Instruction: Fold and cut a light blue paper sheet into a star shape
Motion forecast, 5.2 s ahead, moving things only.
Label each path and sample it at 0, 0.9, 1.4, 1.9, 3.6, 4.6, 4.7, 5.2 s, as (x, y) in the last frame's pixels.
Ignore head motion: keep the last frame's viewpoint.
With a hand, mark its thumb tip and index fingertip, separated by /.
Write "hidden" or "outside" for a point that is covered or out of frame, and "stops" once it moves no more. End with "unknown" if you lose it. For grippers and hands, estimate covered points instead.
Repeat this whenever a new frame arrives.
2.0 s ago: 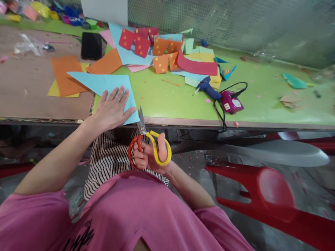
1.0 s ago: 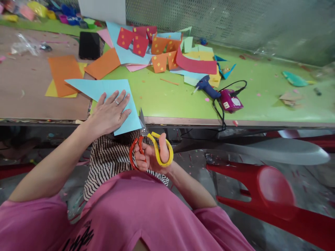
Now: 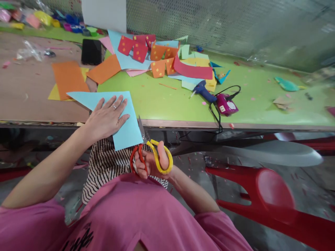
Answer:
light blue paper sheet: (103, 100) (103, 98) (100, 100) (106, 119) (107, 126) (108, 135) stops
yellow and red scissors: (148, 148) (149, 136) (151, 137) (154, 138) (157, 159) (160, 158) (161, 159) (159, 161)
left hand: (127, 113)/(125, 99) (127, 112)/(126, 97) (129, 111)/(125, 97) (123, 100)/(120, 92) (102, 105)/(93, 100) (104, 117)/(99, 110) (99, 114)/(91, 105) (107, 116)/(102, 110)
right hand: (162, 136)/(137, 157) (161, 122)/(139, 146) (167, 123)/(143, 147) (167, 128)/(148, 152) (158, 167)/(145, 170) (177, 173)/(154, 172) (181, 175)/(155, 173) (176, 180)/(152, 173)

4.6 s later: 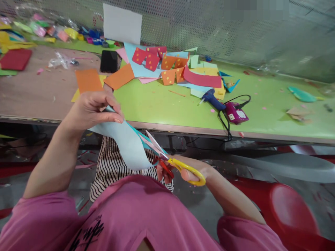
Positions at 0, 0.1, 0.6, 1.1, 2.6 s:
light blue paper sheet: (125, 137) (126, 140) (124, 138) (134, 151) (128, 148)
left hand: (124, 121)/(118, 115) (120, 118)/(113, 111) (125, 120)/(121, 115) (129, 126)/(127, 118) (123, 136)/(129, 137)
right hand: (188, 176)/(162, 176) (191, 178)/(164, 177) (186, 183)/(161, 176) (178, 178)/(161, 176) unknown

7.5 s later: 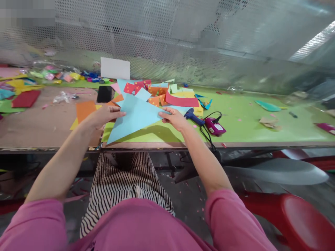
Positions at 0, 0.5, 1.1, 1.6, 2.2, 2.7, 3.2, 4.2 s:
light blue paper sheet: (133, 116) (132, 116) (140, 133) (141, 136) (139, 135) (140, 133) (139, 133) (138, 99)
left hand: (129, 111)/(125, 114) (131, 115)/(128, 116) (137, 146)/(138, 142) (136, 149)/(138, 146) (135, 116)/(136, 113) (139, 149)/(139, 143) (138, 146)/(138, 146) (124, 97)/(125, 103)
right hand: (157, 114)/(159, 112) (146, 108)/(148, 97) (150, 129)/(151, 124) (152, 152)/(149, 143) (153, 148)/(151, 143) (151, 148)/(149, 143) (151, 146)/(149, 145) (155, 97)/(156, 101)

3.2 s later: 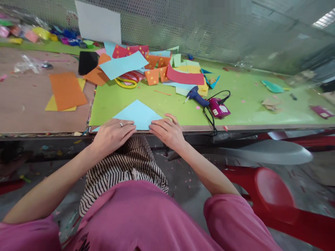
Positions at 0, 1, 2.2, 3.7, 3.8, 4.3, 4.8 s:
light blue paper sheet: (137, 115) (135, 67) (142, 83) (148, 115) (147, 117) stops
left hand: (135, 130)/(135, 129) (114, 61)/(116, 74) (123, 101)/(120, 106) (128, 115)/(122, 119) (128, 115)/(122, 119) (129, 117)/(125, 119) (128, 120)/(123, 121)
right hand: (150, 130)/(147, 128) (158, 65)/(159, 72) (152, 90)/(154, 90) (184, 65)/(175, 81) (183, 69)/(175, 80) (190, 69)/(181, 76) (190, 71)/(187, 85)

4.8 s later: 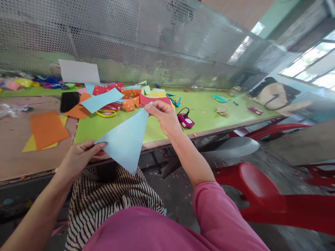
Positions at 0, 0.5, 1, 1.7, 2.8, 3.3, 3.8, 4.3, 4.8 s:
light blue paper sheet: (126, 139) (128, 142) (122, 141) (105, 139) (114, 136) (113, 141) (113, 140) (114, 134) (115, 134)
left hand: (108, 144)/(105, 146) (109, 145)/(105, 145) (104, 139)/(99, 141) (99, 119)/(99, 122) (106, 161)/(102, 144) (111, 156)/(113, 155) (111, 153)/(111, 154) (112, 145)/(111, 147) (111, 144)/(110, 147)
right hand: (145, 105)/(148, 111) (150, 99)/(150, 111) (147, 111)/(149, 116) (140, 135)/(144, 139) (126, 156)/(125, 141) (126, 154)/(125, 149) (125, 149)/(125, 149) (122, 143)/(123, 144) (122, 141)/(126, 143)

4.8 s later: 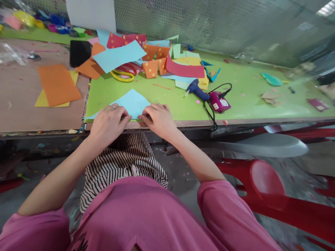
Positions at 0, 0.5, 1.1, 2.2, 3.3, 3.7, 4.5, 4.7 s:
left hand: (127, 116)/(125, 119) (126, 116)/(122, 119) (117, 113)/(114, 119) (104, 106)/(92, 112) (141, 144)/(135, 117) (137, 145)/(134, 117) (110, 112)/(106, 117) (109, 112)/(101, 116)

